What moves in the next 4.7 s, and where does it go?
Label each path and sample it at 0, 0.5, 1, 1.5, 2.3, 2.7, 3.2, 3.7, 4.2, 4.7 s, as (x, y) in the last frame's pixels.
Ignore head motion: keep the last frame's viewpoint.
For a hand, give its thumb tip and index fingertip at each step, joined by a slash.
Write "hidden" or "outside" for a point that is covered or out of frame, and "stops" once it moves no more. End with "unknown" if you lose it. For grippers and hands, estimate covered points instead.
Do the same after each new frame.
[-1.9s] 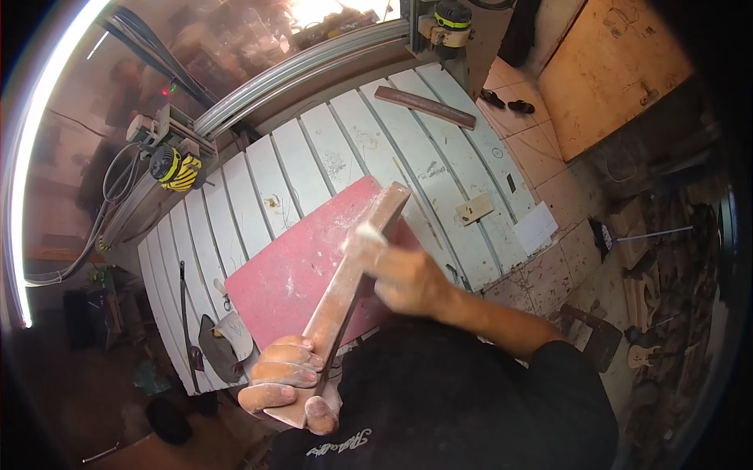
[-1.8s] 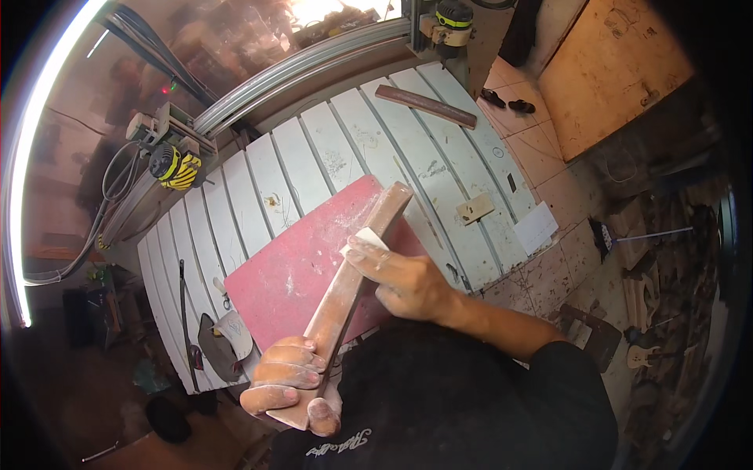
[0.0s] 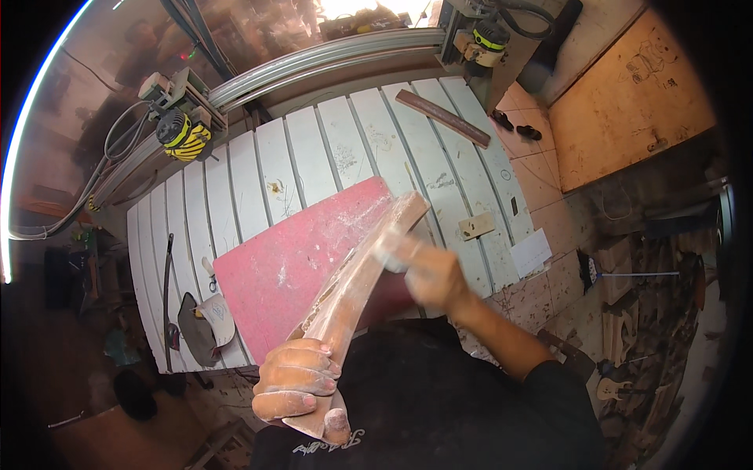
wooden guitar body: hidden hidden (350, 304) (348, 302) (358, 303) (420, 257) (356, 317) (363, 323) (399, 269) (351, 332)
gray sandpaper sheet: (394, 250) (400, 228) (430, 211) (444, 229) (447, 210) (329, 341) (309, 303) (324, 305) (326, 327) (359, 303)
small pale wooden sanding block: (476, 227) (476, 227) (476, 227) (476, 227) (476, 227) (476, 227) (471, 229) (412, 231) (319, 309) (347, 290)
right hand: (426, 257)/(396, 231) (422, 257)/(392, 231) (431, 239)/(409, 212) (449, 234)/(435, 195) (451, 227)/(434, 195) (360, 357)/(331, 338) (480, 225)/(471, 207) (405, 255)/(408, 226) (352, 386)/(295, 292) (376, 348)/(330, 268)

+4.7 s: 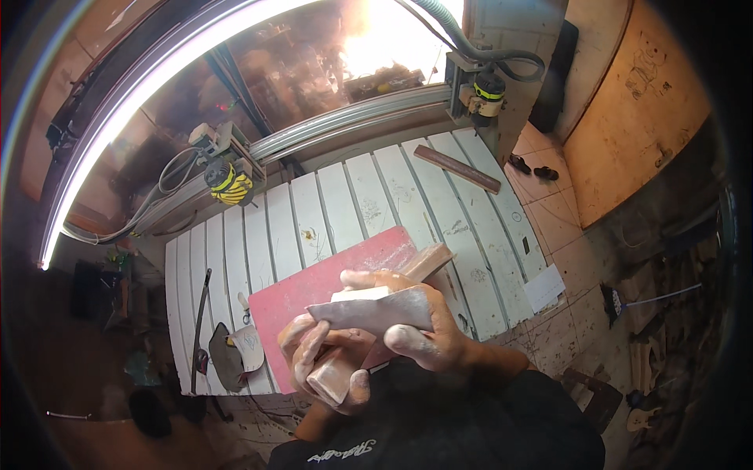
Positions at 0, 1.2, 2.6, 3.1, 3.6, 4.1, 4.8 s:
wooden guitar body: (365, 338) (373, 315) (369, 315) (367, 317) (357, 315) stops
gray sandpaper sheet: (371, 313) (431, 262) (415, 299) (445, 254) (426, 266) (419, 287) (419, 275)
small pale wooden sanding block: (359, 295) (434, 251) (420, 281) (445, 244) (427, 253) (422, 270) (421, 261)
left hand: (371, 368)/(316, 318) (367, 392)/(334, 375) (378, 408)/(343, 401) (373, 406)/(337, 399) (366, 406)/(329, 395) stops
right hand: (380, 340)/(350, 286) (430, 265)/(430, 251) (421, 286)/(421, 271) (434, 262)/(434, 247) (430, 266)/(429, 252) (417, 286)/(415, 270) (423, 268)/(422, 254)

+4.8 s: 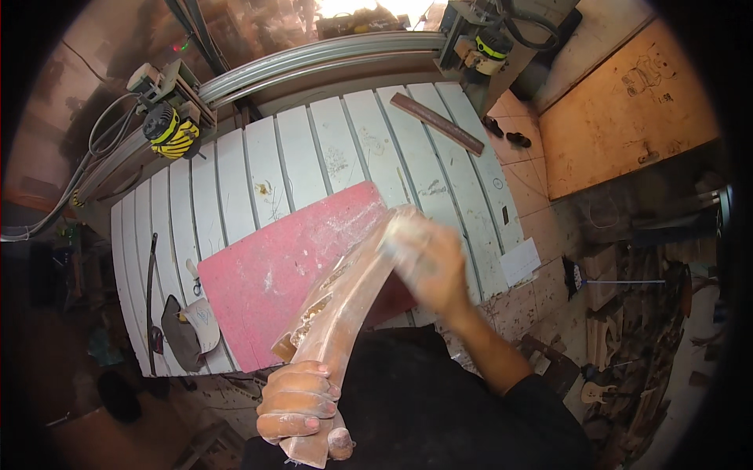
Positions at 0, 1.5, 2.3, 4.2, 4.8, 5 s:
wooden guitar body: (335, 311) (333, 314) (339, 315) (340, 312) (298, 304) (270, 309)
gray sandpaper sheet: (401, 248) (398, 255) (413, 244) (396, 285) (410, 251) (402, 274)
small pale wooden sanding block: (405, 231) (404, 236) (415, 226) (402, 278) (404, 270) (404, 268)
left hand: (353, 428)/(310, 422) (357, 432)/(312, 425) (362, 434)/(320, 427) (301, 422)/(261, 398) (211, 389)/(192, 364) (157, 362)/(147, 338)
right hand: (406, 240)/(406, 223) (402, 247)/(404, 227) (401, 255)/(404, 236) (397, 293)/(390, 233) (402, 257)/(404, 202) (394, 280)/(391, 219)

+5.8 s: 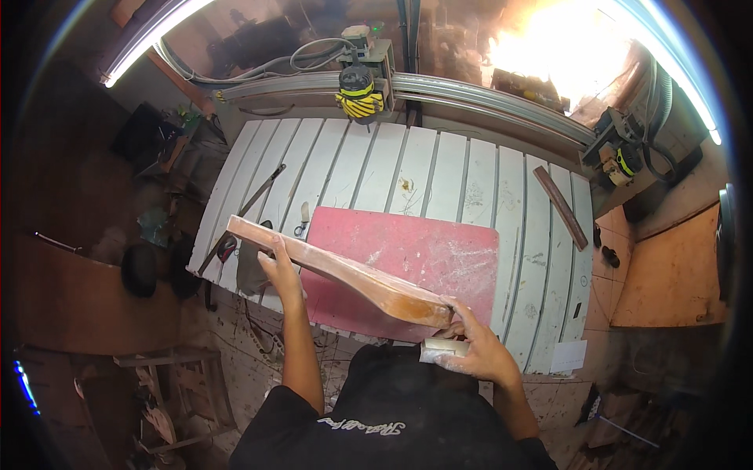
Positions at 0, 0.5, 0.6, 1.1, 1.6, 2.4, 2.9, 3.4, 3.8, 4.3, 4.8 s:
wooden guitar body: (359, 282) (347, 289) (348, 286) (357, 277) (409, 262) (429, 250) (426, 246) (402, 279) (434, 283) (433, 289) (433, 294)
gray sandpaper sheet: (438, 355) (419, 356) (420, 354) (410, 364) (477, 264) (519, 189) (500, 195) (478, 260) (466, 276) (482, 270) (483, 287)
small pale wooden sanding block: (445, 345) (429, 348) (430, 346) (455, 305) (482, 252) (525, 218) (510, 229) (475, 281) (460, 303) (473, 293) (492, 278)
left hand: (286, 239)/(259, 246) (290, 236)/(276, 235) (294, 235)/(276, 233) (361, 303)/(323, 252) (372, 310)/(372, 249) (372, 307)/(365, 252) (366, 306)/(341, 269) (393, 294)/(396, 243) (413, 304)/(412, 249) (427, 325)/(427, 266) (431, 324)/(431, 269)
right hand: (438, 362)/(444, 299) (418, 361)/(416, 307) (419, 359)/(417, 304) (412, 371)/(396, 318) (471, 274)/(475, 230) (526, 190)/(516, 171) (507, 197)/(495, 177) (489, 256)/(475, 251) (467, 274)/(469, 263) (472, 273)/(475, 261) (466, 302)/(472, 280)

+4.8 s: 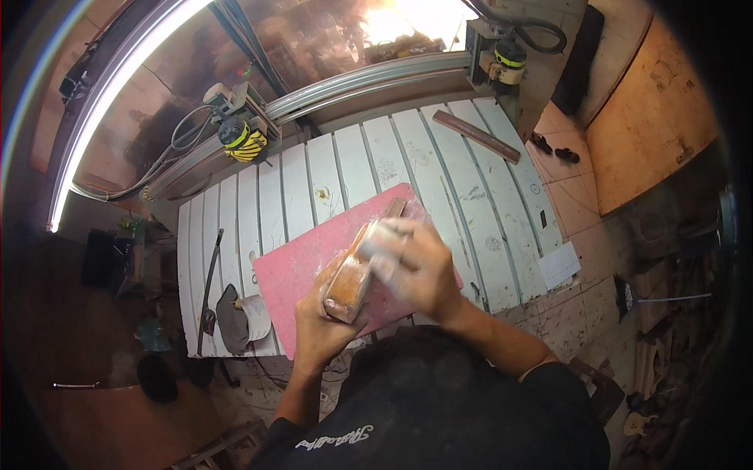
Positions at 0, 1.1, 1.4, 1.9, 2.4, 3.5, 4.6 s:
wooden guitar body: (353, 276) (328, 258) (326, 256) (323, 261) (343, 257) (366, 275) (366, 281)
gray sandpaper sheet: (379, 248) (356, 216) (355, 219) (329, 253) (384, 217) (390, 267) (393, 289)
small pale wooden sanding block: (384, 235) (367, 210) (355, 220) (334, 237) hidden (387, 245) (393, 266)
left hand: (367, 303)/(339, 256) (336, 277)/(310, 232) (333, 279)/(302, 230) (341, 290)/(310, 236) (346, 293)/(315, 238) (375, 324)/(362, 275) (388, 350)/(382, 292)
right hand: (370, 269)/(364, 247) (337, 244)/(338, 224) (341, 227)/(340, 214) (335, 254)/(336, 233) (374, 216)/(371, 215) (389, 266)/(386, 246) (394, 302)/(386, 283)

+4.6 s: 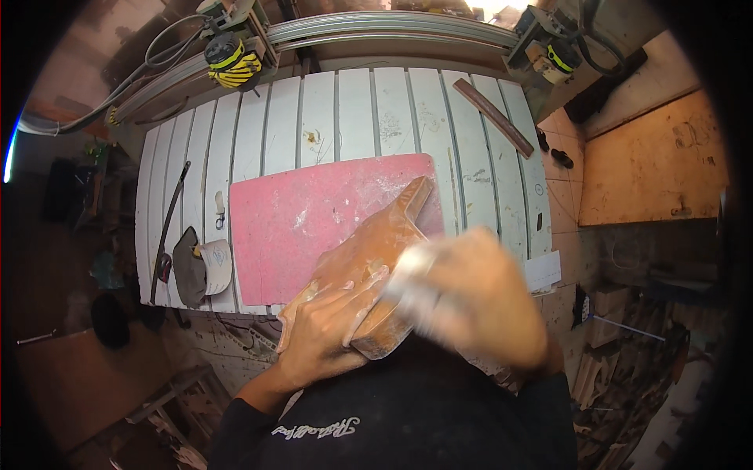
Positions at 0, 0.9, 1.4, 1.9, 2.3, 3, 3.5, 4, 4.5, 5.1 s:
wooden guitar body: (367, 264) (357, 276) (360, 274) (370, 267) (375, 269) (380, 266) (377, 264) (384, 259) stops
gray sandpaper sheet: (411, 291) (394, 324) (430, 257) (413, 287) (429, 259) (362, 349) (429, 285) (443, 260) (405, 297) (431, 266)
small pale wooden sanding block: (415, 263) (397, 298) (432, 237) (415, 262) (438, 239) (378, 346) (431, 256) (443, 236) (419, 280) (424, 242)
left hand: (380, 345)/(387, 283) (396, 341)/(377, 257) (393, 335)/(387, 256) (384, 327)/(394, 273) (383, 329)/(386, 277) (382, 344)/(389, 287) (386, 337)/(394, 277) (377, 334)/(384, 277) (369, 332)/(374, 280) (357, 329)/(362, 272)
right hand: (409, 307)/(403, 282) (400, 322)/(407, 304) (418, 299)/(415, 269) (416, 290)/(417, 262) (411, 288)/(414, 265) (382, 355)/(377, 332) (415, 313)/(420, 285) (422, 284)/(429, 257) (417, 295)/(427, 268) (427, 256)/(421, 238)

